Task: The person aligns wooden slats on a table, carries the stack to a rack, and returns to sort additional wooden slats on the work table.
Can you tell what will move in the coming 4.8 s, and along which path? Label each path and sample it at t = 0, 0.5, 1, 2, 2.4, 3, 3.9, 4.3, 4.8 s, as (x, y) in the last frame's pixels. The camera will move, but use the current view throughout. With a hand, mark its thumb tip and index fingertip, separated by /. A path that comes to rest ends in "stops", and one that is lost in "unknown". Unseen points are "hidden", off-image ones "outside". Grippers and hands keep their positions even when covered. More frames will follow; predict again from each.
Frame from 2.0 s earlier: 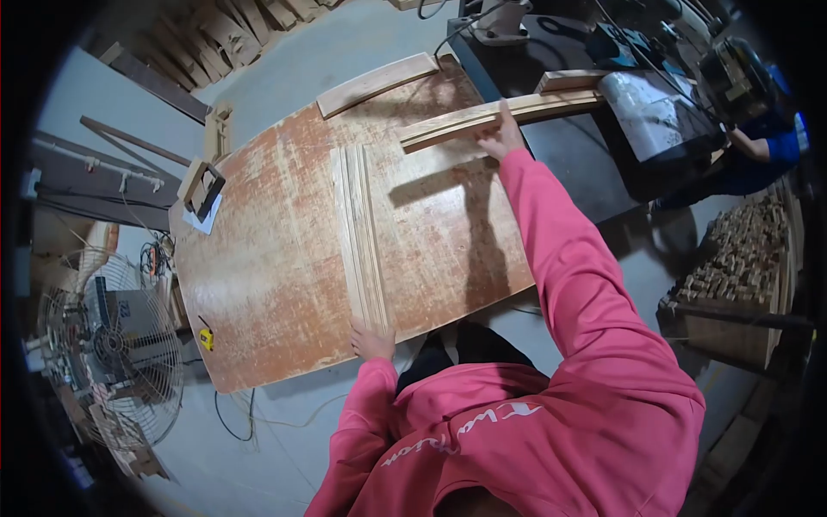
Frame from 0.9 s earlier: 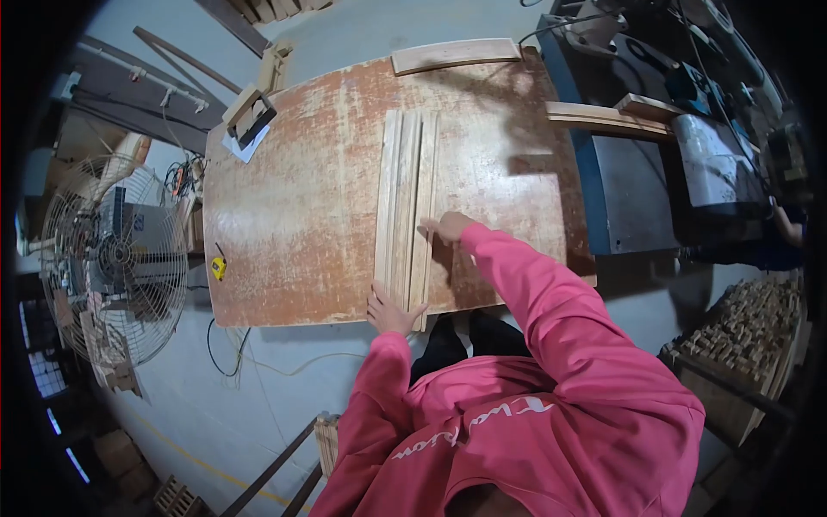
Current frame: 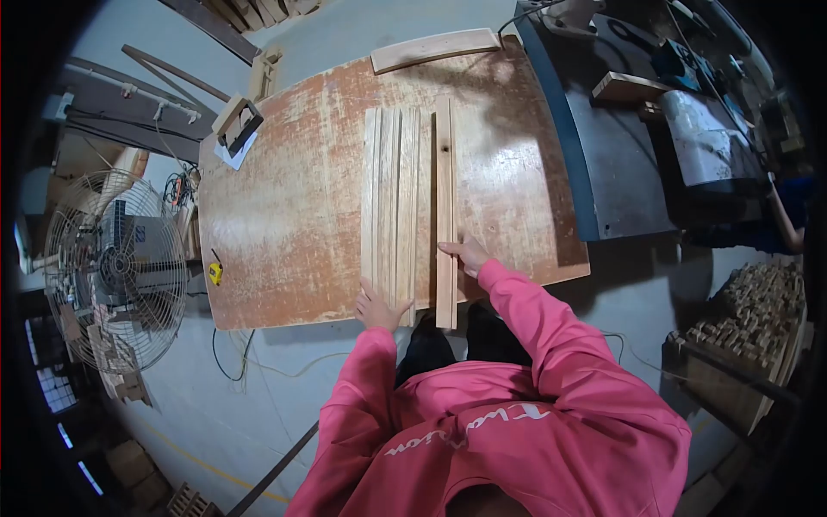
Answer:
bundle of wooden slats: (390, 213) (391, 215) (356, 223) (362, 226) (363, 237) (374, 280) (392, 349) (402, 352) (402, 469)
wooden slat with dark knot: (446, 213) (414, 214) (381, 216) (381, 220) (382, 230) (393, 276) hidden hidden hidden
pale wooden slat: (653, 112) (653, 112) (557, 103) (398, 212) (396, 226) (413, 273) hidden hidden hidden
left hand: (412, 302)/(361, 281) (404, 305)/(357, 286) (383, 307)/(345, 297) (353, 283)/(345, 279) (354, 294)/(347, 283) (353, 336)/(352, 328) (326, 364)/(337, 366) (301, 329)/(323, 322) (387, 435)/(384, 438)
right hand: (447, 239)/(448, 231) (421, 241)/(428, 238) (547, 101)/(529, 105) (419, 245)/(421, 223) (413, 259)/(418, 243) (429, 329)/(439, 317) (417, 394)/(413, 377) (374, 412)/(381, 391) (348, 457)/(348, 453)

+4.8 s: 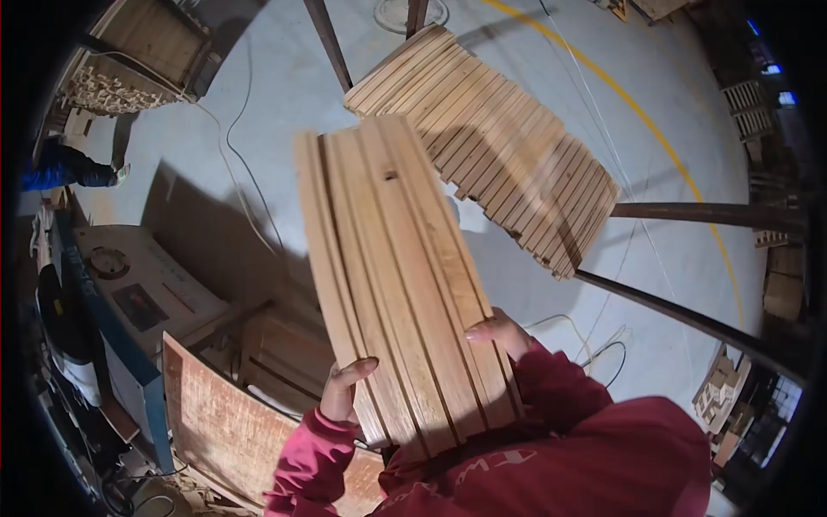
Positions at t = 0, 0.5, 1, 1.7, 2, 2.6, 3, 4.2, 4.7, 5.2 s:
bundle of wooden slats: (401, 278) (470, 87) (445, 70) (442, 75) (440, 79) (440, 85) (440, 85) hidden hidden hidden
left hand: (365, 360)/(368, 362) (451, 110)/(449, 116) (418, 80)/(416, 85) (413, 79)/(411, 86) (410, 87)/(408, 81) (431, 159)/(424, 154) (415, 234)/(407, 236) (366, 294)/(368, 298) (396, 327)/(410, 316) (411, 362)/(405, 360)
right hand: (470, 332)/(465, 335) (506, 145)/(499, 143) (454, 99)/(451, 99) (448, 104)/(455, 112) (451, 95)/(456, 102) (467, 154)/(471, 156) (477, 191)/(481, 193) (385, 92)/(390, 93) (344, 158)/(350, 159) (309, 275)/(314, 274)

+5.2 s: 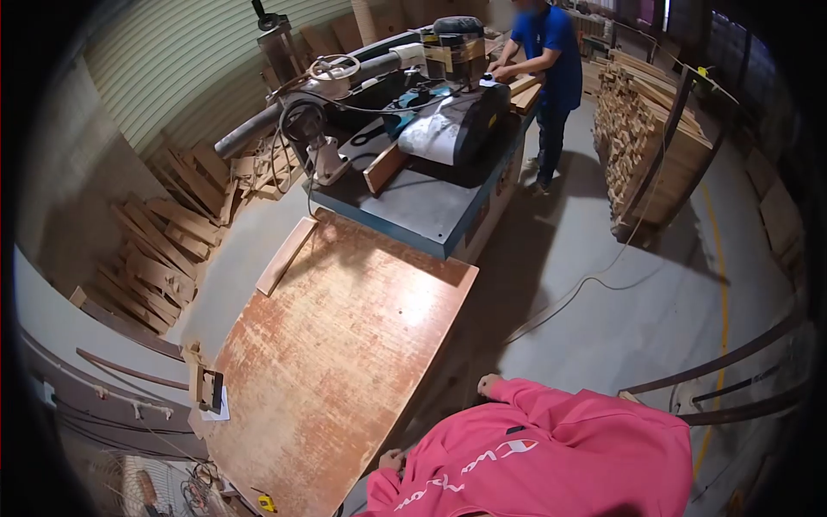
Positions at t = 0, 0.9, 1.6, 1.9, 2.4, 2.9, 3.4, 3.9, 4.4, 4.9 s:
pale wooden slat: hidden hidden hidden hidden hidden (396, 165) (396, 165) (336, 256) (326, 353) (323, 369)
left hand: (403, 460)/(404, 455) (412, 425)/(412, 431) (447, 477)/(446, 478) (438, 456)/(437, 457) (420, 442)/(418, 443) (425, 444)/(422, 439) (431, 453)/(432, 453) (362, 428)/(355, 426) (373, 395)/(373, 401) (379, 427)/(362, 426)
right hand: (483, 389)/(483, 392) (485, 332)/(485, 336) (439, 235)/(437, 256) (439, 236)/(442, 259) (439, 236)/(442, 259) (437, 239)/(438, 259) (372, 207)/(374, 229) (334, 296)/(335, 296) (357, 377)/(353, 386) (350, 218)/(352, 234)

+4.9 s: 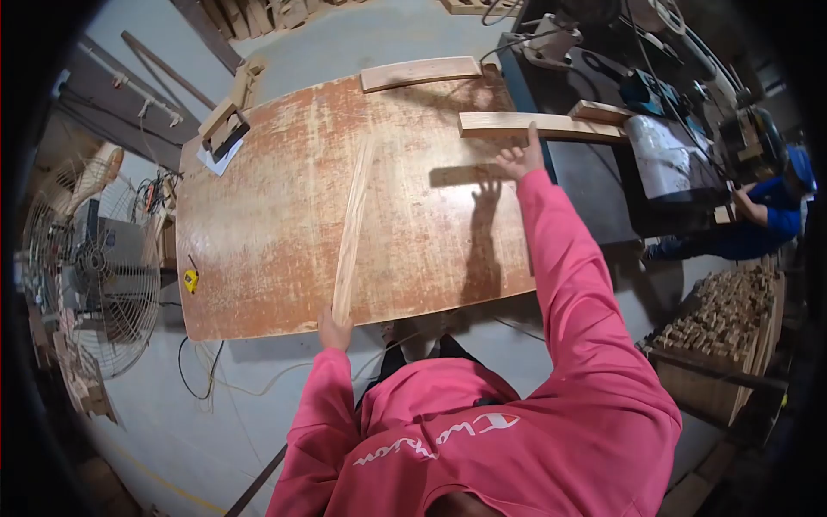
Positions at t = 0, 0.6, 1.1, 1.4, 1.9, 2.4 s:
pale wooden slat: (351, 230) (319, 227) (315, 240) (315, 240) (326, 212) (323, 222)
pale wooden slat: (543, 125) (402, 224) (350, 238) (341, 230) (341, 213) (338, 222)
pale wooden slat: hidden hidden hidden hidden (589, 131) (540, 125)
left hand: (348, 321)/(335, 305) (332, 305)/(318, 296) (364, 320)/(353, 318) (356, 305)/(338, 304) (352, 292)/(318, 289) (341, 296)/(310, 288)
right hand: (532, 127)/(513, 138) (392, 257)/(396, 255) (357, 279)/(355, 283) (395, 277)/(392, 282) (535, 194)/(521, 203) (506, 120)/(503, 127)

